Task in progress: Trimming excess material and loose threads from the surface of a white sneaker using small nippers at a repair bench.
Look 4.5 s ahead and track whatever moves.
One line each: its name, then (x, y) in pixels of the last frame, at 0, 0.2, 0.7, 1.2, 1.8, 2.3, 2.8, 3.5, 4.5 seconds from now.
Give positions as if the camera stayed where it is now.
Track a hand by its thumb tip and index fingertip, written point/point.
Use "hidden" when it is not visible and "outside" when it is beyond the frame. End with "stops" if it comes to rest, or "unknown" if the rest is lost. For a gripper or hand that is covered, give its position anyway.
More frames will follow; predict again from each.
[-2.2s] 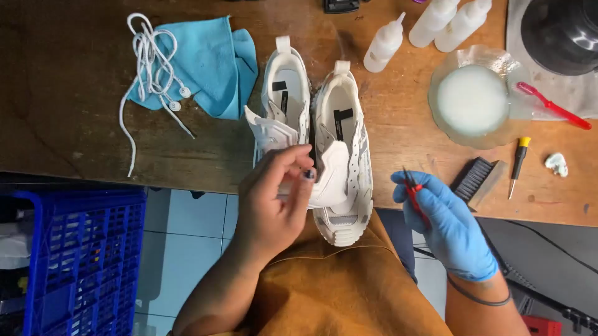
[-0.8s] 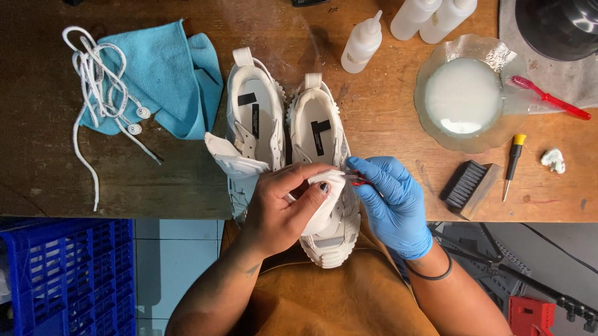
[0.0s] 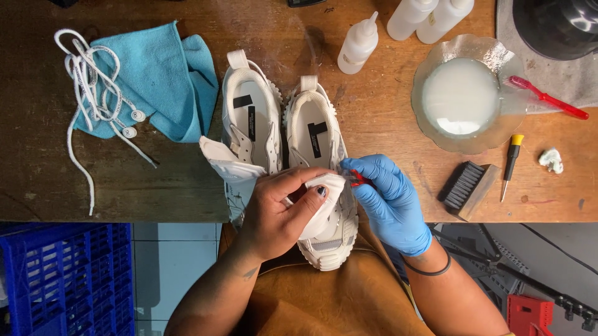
red thread nippers: (357, 178) (355, 181) (355, 181) (356, 180) (358, 181) (358, 179) (359, 179) (360, 177) (363, 197)
left hand: (323, 185)/(336, 170) (324, 183)/(337, 170) (326, 184)/(336, 172) (325, 185)/(334, 175) (327, 187)/(336, 175) (325, 186)/(336, 176) (328, 187)/(337, 177) (324, 186)/(335, 174) (299, 164)/(298, 175)
right hand: (359, 185)/(350, 165) (358, 190)/(351, 167) (356, 184)/(351, 161) (357, 186)/(351, 166) (358, 186)/(351, 165) (359, 182)/(354, 167) (360, 181)/(355, 166) (361, 178)/(359, 163) (359, 201)/(355, 178)

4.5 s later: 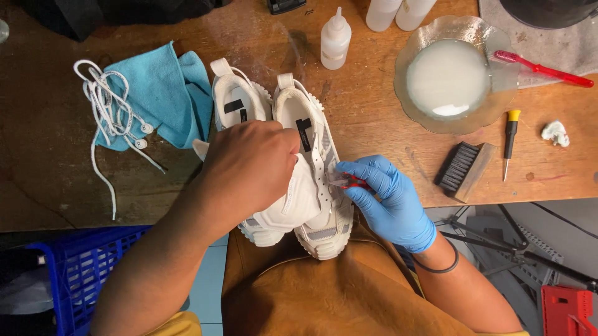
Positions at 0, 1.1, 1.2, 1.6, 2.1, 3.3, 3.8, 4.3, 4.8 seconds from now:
red thread nippers: (350, 183) (337, 162) (334, 159) (323, 159) (322, 154) (317, 153) (312, 152) (388, 149) (466, 171)
white sneaker: (313, 170) (312, 173) (313, 172) (310, 168) (311, 168) (311, 168) (310, 168) (315, 175) (325, 176)
left hand: (283, 155)/(284, 166) (281, 151)/(285, 148) (282, 154)/(281, 160) (279, 145)/(281, 157) (257, 150)/(279, 153) (263, 150)/(284, 147) (265, 151)/(286, 142) (297, 140)/(321, 139) (304, 148)/(346, 138)
right hand: (347, 187)/(341, 165) (336, 169)/(329, 147) (333, 167)/(326, 145) (327, 163)/(320, 144) (324, 160)/(316, 140) (319, 157)/(311, 140) (316, 156)/(306, 140) (377, 154)/(380, 129) (458, 177)/(471, 154)

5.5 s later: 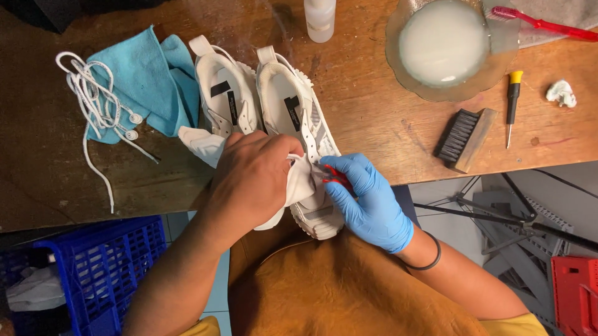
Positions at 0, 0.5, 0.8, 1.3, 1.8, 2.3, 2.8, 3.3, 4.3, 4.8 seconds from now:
red thread nippers: (335, 175) (337, 165) (333, 165) (351, 156) (328, 170) (330, 169) (332, 166) (334, 168) (339, 163) (335, 168)
left hand: (284, 157)/(300, 154) (296, 161)/(311, 143) (299, 162)/(312, 141) (282, 157)/(294, 121) (282, 170)/(283, 134) (295, 171)/(297, 137) (296, 166)/(302, 132) stops
right hand: (332, 183)/(325, 160) (333, 171)/(332, 149) (331, 170)/(328, 151) (347, 161)/(343, 149) (329, 178)/(324, 156) (332, 173)/(327, 154) (334, 168)/(328, 151) (337, 170)/(330, 155) (341, 167)/(335, 149) (338, 172)/(331, 155)

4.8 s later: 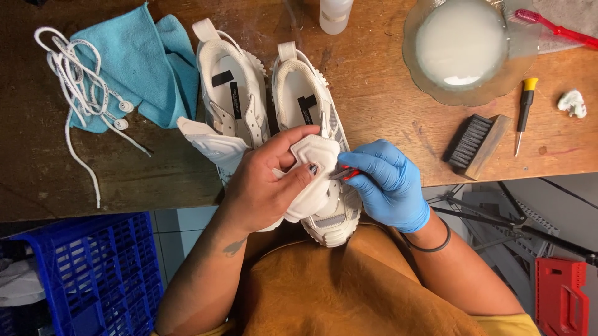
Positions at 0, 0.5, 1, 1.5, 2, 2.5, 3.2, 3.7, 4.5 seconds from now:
red thread nippers: (348, 173) (344, 172) (346, 169) (347, 165) (351, 160) (350, 160) (351, 158) (351, 164) (351, 163)
left hand: (313, 168)/(320, 130) (314, 168)/(321, 130) (311, 168)/(322, 130) (313, 167)/(328, 137) (312, 177)/(332, 149) (317, 176)/(330, 161) (314, 177)/(326, 165) stops
right hand: (351, 176)/(344, 158) (349, 175)/(343, 157) (350, 172)/(345, 156) (352, 169)/(346, 149) (354, 162)/(350, 142) stops

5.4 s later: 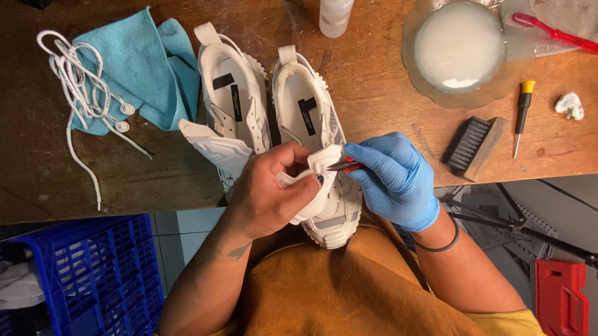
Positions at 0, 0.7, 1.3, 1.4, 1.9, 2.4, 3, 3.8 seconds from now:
red thread nippers: (349, 165) (358, 159) (352, 156) (352, 157) (351, 158) (349, 166) (347, 164) (378, 149)
left hand: (316, 178)/(322, 167) (312, 181)/(328, 156) (311, 183)/(331, 155) (310, 181)/(330, 155) (311, 182)/(331, 156) (310, 183)/(326, 165) (315, 181)/(321, 173) (313, 180)/(325, 159)
right hand: (350, 167)/(347, 148) (355, 161)/(358, 141) (348, 157)/(351, 137) (348, 158)/(350, 142) (348, 159)/(350, 143) (348, 168)/(346, 150) (347, 166)/(346, 147) (371, 154)/(375, 129)

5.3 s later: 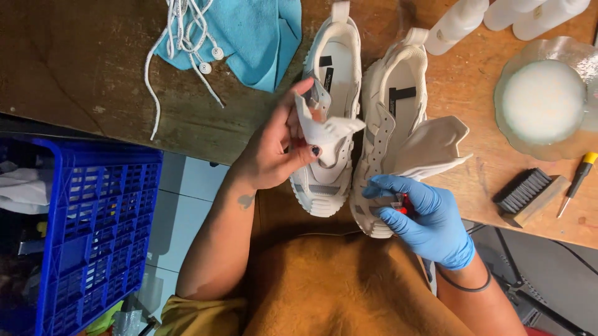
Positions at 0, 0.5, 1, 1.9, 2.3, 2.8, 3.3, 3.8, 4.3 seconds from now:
red thread nippers: (398, 203) (404, 200) (404, 203) (454, 176) (449, 171) (443, 165) (451, 174) stops
white sneaker: (328, 114) (327, 116) (327, 115) (334, 118) (331, 118) (349, 117) (349, 118) (349, 118) (330, 117)
small white cotton wad: outside outside outside outside outside outside outside outside (380, 285)
left hand: (317, 150)/(304, 81) (324, 144)/(311, 150) (309, 139)/(307, 141) (308, 140)/(299, 136) (306, 146)/(301, 143) (301, 138)/(294, 132) (298, 136)/(285, 134) (298, 126)/(293, 133) (307, 142)/(297, 158)
right hand: (380, 212)/(377, 183) (384, 212)/(382, 182) (389, 216)/(390, 190) (451, 184)/(457, 161) (444, 178)/(462, 152) (442, 171)/(456, 154) outside outside (400, 311)/(400, 296)

